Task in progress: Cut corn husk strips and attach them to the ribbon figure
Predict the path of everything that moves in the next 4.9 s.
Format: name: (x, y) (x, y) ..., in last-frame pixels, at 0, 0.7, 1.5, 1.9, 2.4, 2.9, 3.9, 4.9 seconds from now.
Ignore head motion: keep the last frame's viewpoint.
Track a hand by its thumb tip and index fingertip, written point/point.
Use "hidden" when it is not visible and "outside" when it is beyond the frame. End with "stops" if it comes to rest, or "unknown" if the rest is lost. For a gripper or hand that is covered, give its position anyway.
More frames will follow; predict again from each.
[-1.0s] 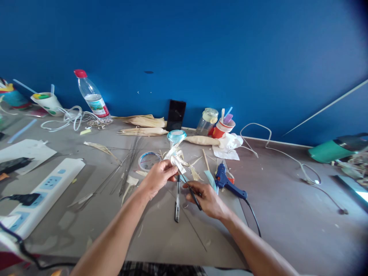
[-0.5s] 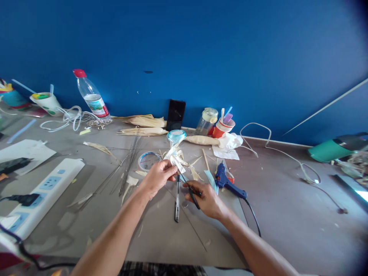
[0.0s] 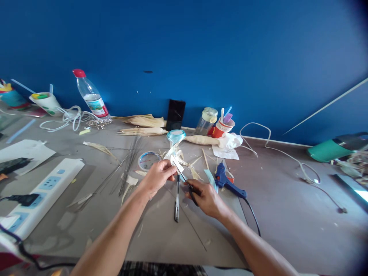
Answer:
pale corn husk strip: (176, 163) (174, 162) (178, 167) (179, 166) (176, 163) (176, 165) (179, 170) (178, 170)

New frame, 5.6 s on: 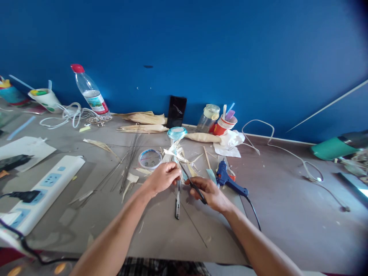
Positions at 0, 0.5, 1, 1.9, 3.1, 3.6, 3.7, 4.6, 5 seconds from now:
black-handled scissors: (192, 184) (201, 167) (198, 170) hidden (214, 164) stops
pale corn husk strip: (175, 160) (178, 163) (183, 172) (192, 180) (190, 169) (193, 173) (194, 172) (195, 172) (196, 167)
left hand: (180, 171)/(178, 178) (181, 170)/(179, 178) (184, 170)/(180, 178) (195, 180)/(189, 188) (191, 168)/(188, 171) (190, 170)/(184, 174) (190, 170)/(185, 174) (191, 173)/(186, 177) (190, 171)/(185, 174)
right hand: (189, 190)/(185, 187) (199, 177)/(199, 165) (200, 175)/(206, 157) (201, 167)/(194, 163) (193, 175)/(193, 181) (200, 176)/(201, 181) (202, 173)/(201, 179) (203, 168)/(203, 174) (214, 161)/(206, 170)

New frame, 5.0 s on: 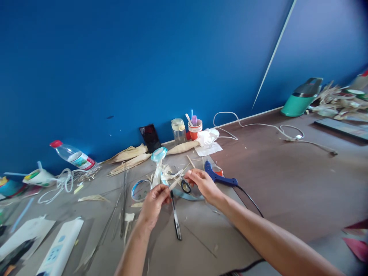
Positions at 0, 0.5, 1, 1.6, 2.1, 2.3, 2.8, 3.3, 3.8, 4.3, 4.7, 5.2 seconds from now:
pale corn husk strip: (175, 183) (178, 186) (178, 187) (177, 185) (178, 189) (179, 188) (173, 180) (178, 186) (177, 188) (160, 181) (158, 179) (158, 178)
left hand: (171, 189)/(170, 194) (175, 192)/(173, 197) (175, 193)/(174, 198) (175, 190)/(174, 195) (176, 193)/(175, 198) (176, 194)/(175, 198) (169, 188)/(168, 191) (176, 192)/(176, 195) (178, 194)/(177, 199) (163, 185)/(162, 186) stops
right hand: (186, 172)/(186, 181) (180, 182)/(184, 188) (184, 177)/(187, 182) (178, 184)/(180, 191) (181, 184)/(184, 188) (182, 181)/(185, 186) (182, 180)/(183, 184) (180, 181)/(185, 188) (176, 187)/(181, 192) (186, 185)/(185, 181) (186, 186)/(187, 179) (187, 185)/(189, 182)

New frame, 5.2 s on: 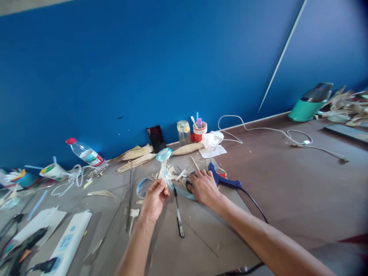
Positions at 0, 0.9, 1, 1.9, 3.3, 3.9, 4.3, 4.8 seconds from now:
black-handled scissors: (188, 180) (186, 177) (187, 176) (178, 193) stops
pale corn husk strip: (163, 176) (163, 176) (162, 176) (164, 177) (165, 183) stops
right hand: (190, 184)/(192, 182) (190, 180)/(188, 177) (189, 178)/(187, 176) (183, 203)/(175, 192) stops

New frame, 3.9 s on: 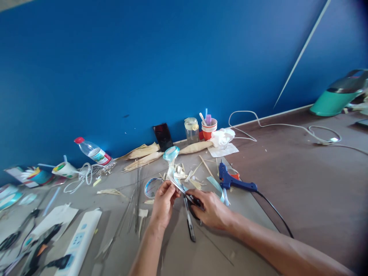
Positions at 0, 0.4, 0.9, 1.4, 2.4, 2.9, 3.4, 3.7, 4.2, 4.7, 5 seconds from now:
black-handled scissors: (188, 197) (188, 197) (188, 198) (188, 198) (188, 199) (188, 197) (191, 197) (193, 191) (195, 190) (194, 188) (195, 185)
right hand: (195, 206)/(185, 195) (195, 208)/(184, 195) (194, 208)/(184, 196) (195, 208)/(184, 197) (194, 210)/(185, 196) (193, 208)/(184, 196) (190, 203)/(185, 193) (193, 196)/(189, 188) (196, 195)/(196, 185) (197, 192)/(197, 183) (198, 191)/(194, 184)

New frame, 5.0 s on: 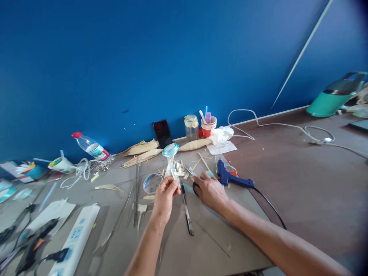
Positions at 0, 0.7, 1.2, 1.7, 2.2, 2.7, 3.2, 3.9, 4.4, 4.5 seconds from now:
black-handled scissors: (194, 181) (190, 175) stops
pale corn husk strip: (174, 175) (177, 176) (183, 180) (186, 183) (187, 181) (187, 181) (192, 188) (192, 182) stops
left hand: (178, 181)/(178, 186) (181, 181)/(180, 186) (187, 185)/(187, 190) (188, 186)/(187, 192) (186, 184)/(185, 191) (186, 185)/(185, 191) (191, 192)/(191, 196) (186, 186)/(186, 190) (190, 187)/(189, 182) (189, 187)/(188, 182)
right hand: (197, 186)/(193, 180) (191, 184)/(186, 182) (191, 187)/(187, 188) (192, 185)/(189, 190) (195, 183)/(194, 187) (193, 186)/(190, 185) (194, 182)/(194, 186) (199, 172)/(201, 177) (197, 175)/(197, 180) (195, 179)/(194, 181)

